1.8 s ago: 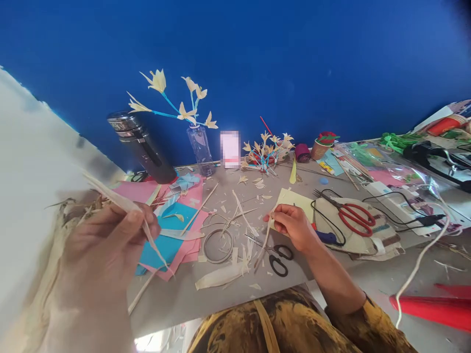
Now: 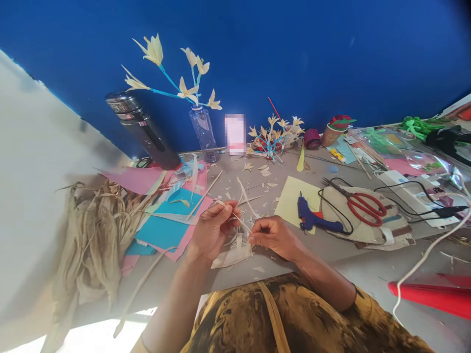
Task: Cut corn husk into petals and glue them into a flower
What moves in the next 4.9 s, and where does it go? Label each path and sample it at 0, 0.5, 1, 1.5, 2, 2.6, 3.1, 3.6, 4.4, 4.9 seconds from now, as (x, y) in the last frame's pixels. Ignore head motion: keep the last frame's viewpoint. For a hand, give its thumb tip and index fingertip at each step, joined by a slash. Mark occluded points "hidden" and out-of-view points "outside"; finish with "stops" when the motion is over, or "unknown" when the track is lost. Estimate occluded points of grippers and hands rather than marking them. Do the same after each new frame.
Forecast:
thin corn husk strip: (242, 223) (243, 230) (242, 229) (254, 216) (248, 227) (252, 227) (253, 228) (256, 234) (252, 232) (248, 229)
left hand: (236, 208)/(235, 207) (235, 212)/(221, 223) (219, 225)/(210, 237) (230, 220)/(223, 233) (232, 236)/(245, 228) (249, 231)/(249, 229) (251, 232)/(248, 230) (251, 233)/(253, 234) (249, 234)/(252, 240) (243, 227)/(242, 233)
right hand: (244, 240)/(252, 243) (252, 242)/(256, 245) (266, 226)/(266, 231) (248, 223)/(239, 220) (250, 231)/(254, 242) (251, 225)/(253, 230) (260, 224)/(258, 237) (252, 241)/(252, 244) (253, 239)/(253, 245) (254, 233)/(250, 226)

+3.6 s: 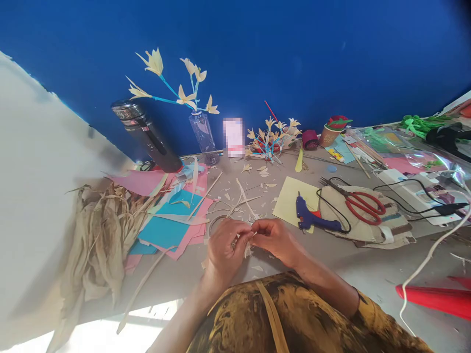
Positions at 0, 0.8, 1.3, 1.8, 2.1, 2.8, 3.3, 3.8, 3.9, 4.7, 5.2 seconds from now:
thin corn husk strip: (252, 232) (249, 231) (245, 228) (251, 227) (253, 226) (257, 224) (260, 225) (261, 230) (261, 229) (244, 235) (245, 241)
left hand: (247, 231)/(250, 232) (246, 233)/(249, 238) (240, 226)/(239, 232) (215, 225)/(214, 218) (255, 243)/(263, 224) (234, 230)/(237, 225) (221, 221)/(236, 218) (240, 234)/(246, 242) (244, 232)/(250, 238) (245, 236)/(238, 233) (249, 241)/(239, 239)
right hand: (249, 239)/(249, 242) (249, 237)/(250, 243) (250, 231)/(247, 224) (253, 232)/(253, 235) (256, 236)/(255, 245) (278, 222)/(283, 231) (276, 225)/(280, 235) (275, 229)/(280, 240) (277, 226)/(280, 238) (252, 239)/(250, 245) (246, 235)/(243, 239)

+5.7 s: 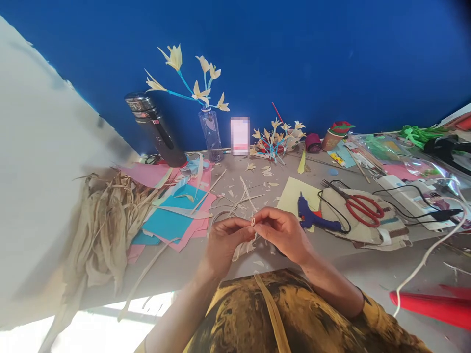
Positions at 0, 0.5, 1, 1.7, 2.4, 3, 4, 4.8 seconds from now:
thin corn husk strip: (252, 226) (253, 228) (258, 229) (254, 245) (255, 240) (253, 226) (247, 218) (252, 217)
left hand: (256, 228)/(254, 229) (258, 229)/(258, 235) (263, 233)/(261, 233) (265, 230)/(265, 237) (264, 232)/(262, 236) (253, 224)/(254, 223) (247, 216)/(241, 222) (253, 217)/(254, 221)
right hand: (255, 226)/(253, 225) (254, 225)/(252, 228) (258, 228)/(253, 224) (262, 223)/(256, 228) (259, 218)/(259, 223) (252, 229)/(254, 236) (288, 250)/(293, 247) (288, 240)/(288, 234)

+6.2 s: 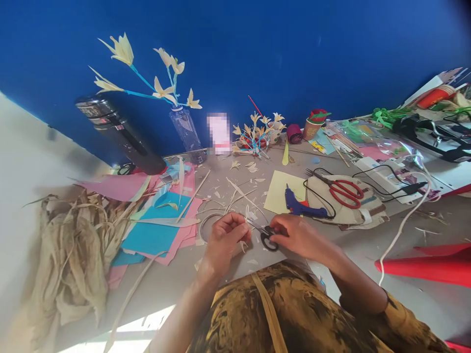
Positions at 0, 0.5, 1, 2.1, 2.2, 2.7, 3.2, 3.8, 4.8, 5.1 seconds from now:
thin corn husk strip: (247, 218) (260, 225) (269, 218) (275, 220) (275, 222) (274, 223) (276, 228) (275, 229) (277, 230) (268, 222)
left hand: (251, 225)/(246, 228) (259, 226)/(259, 229) (272, 228)/(265, 229) (273, 233)/(278, 233) (267, 225)/(268, 231) (267, 222)/(267, 227) (266, 222)/(265, 229) (265, 223)/(261, 234) (275, 223)/(268, 233) (268, 219)/(263, 230)
right hand: (274, 237)/(273, 233) (261, 216)/(263, 222) (272, 212)/(273, 220) (284, 217)/(289, 229) (284, 218)/(289, 229) (284, 221)/(290, 231) (283, 221)/(288, 238) (281, 221)/(280, 234) (284, 231)/(283, 246) (299, 218)/(295, 210)

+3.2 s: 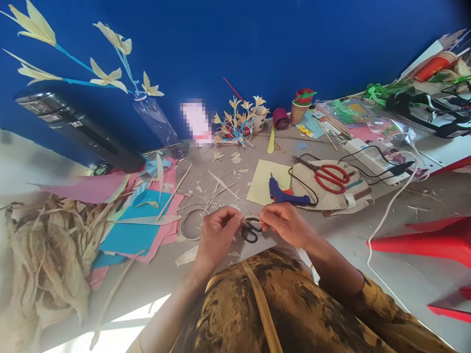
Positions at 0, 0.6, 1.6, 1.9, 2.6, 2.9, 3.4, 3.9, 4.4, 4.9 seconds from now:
thin corn husk strip: (252, 222) (252, 223) (253, 224) (244, 215) (236, 200) (249, 190) (255, 194) stops
blue hot glue gun: (282, 196) (282, 196) (282, 196) (279, 196) (282, 194) (281, 194) (336, 172) (278, 209) stops
left hand: (242, 216)/(242, 223) (241, 217)/(238, 228) (249, 217)/(244, 227) (244, 213)/(239, 224) (235, 197)/(231, 209) (249, 187)/(250, 196) (253, 189)/(251, 196) stops
right hand: (258, 214)/(265, 230) (256, 215)/(257, 226) (259, 225)/(260, 239) (280, 208)/(276, 200) (289, 199)/(287, 192) (287, 201)/(286, 193) (333, 183)/(323, 175) (276, 221)/(279, 216) (277, 217)/(281, 216) (276, 216)/(283, 216)

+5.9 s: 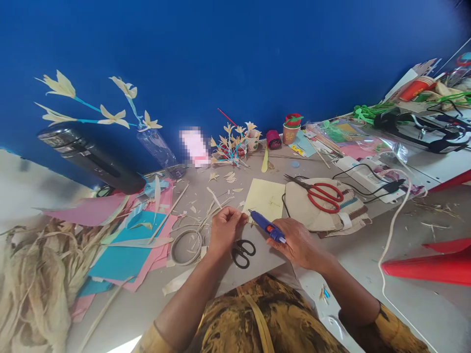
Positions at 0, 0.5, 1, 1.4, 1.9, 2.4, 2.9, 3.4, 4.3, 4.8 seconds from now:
thin corn husk strip: (245, 213) (244, 213) (245, 212) (245, 212) (244, 208) (239, 210) (252, 206) (247, 213) (249, 219) (250, 220)
blue hot glue gun: (269, 228) (266, 229) (268, 226) (266, 228) (276, 217) (274, 223) (258, 221) stops
left hand: (243, 210)/(241, 218) (242, 210)/(241, 218) (243, 211)/(241, 218) (243, 210)/(241, 218) (239, 206)/(237, 215) (235, 208)/(234, 214) (236, 210)/(234, 218) (238, 213)/(238, 222) (238, 222)/(242, 233) (239, 223)/(242, 232)
right hand: (265, 239)/(275, 240) (264, 241)/(273, 239) (265, 238)/(274, 238) (263, 240)/(273, 238) (280, 227)/(281, 222) (283, 229)/(277, 219) (269, 208)/(264, 206) (259, 213)/(253, 214) (259, 217)/(259, 221) (261, 217)/(260, 219)

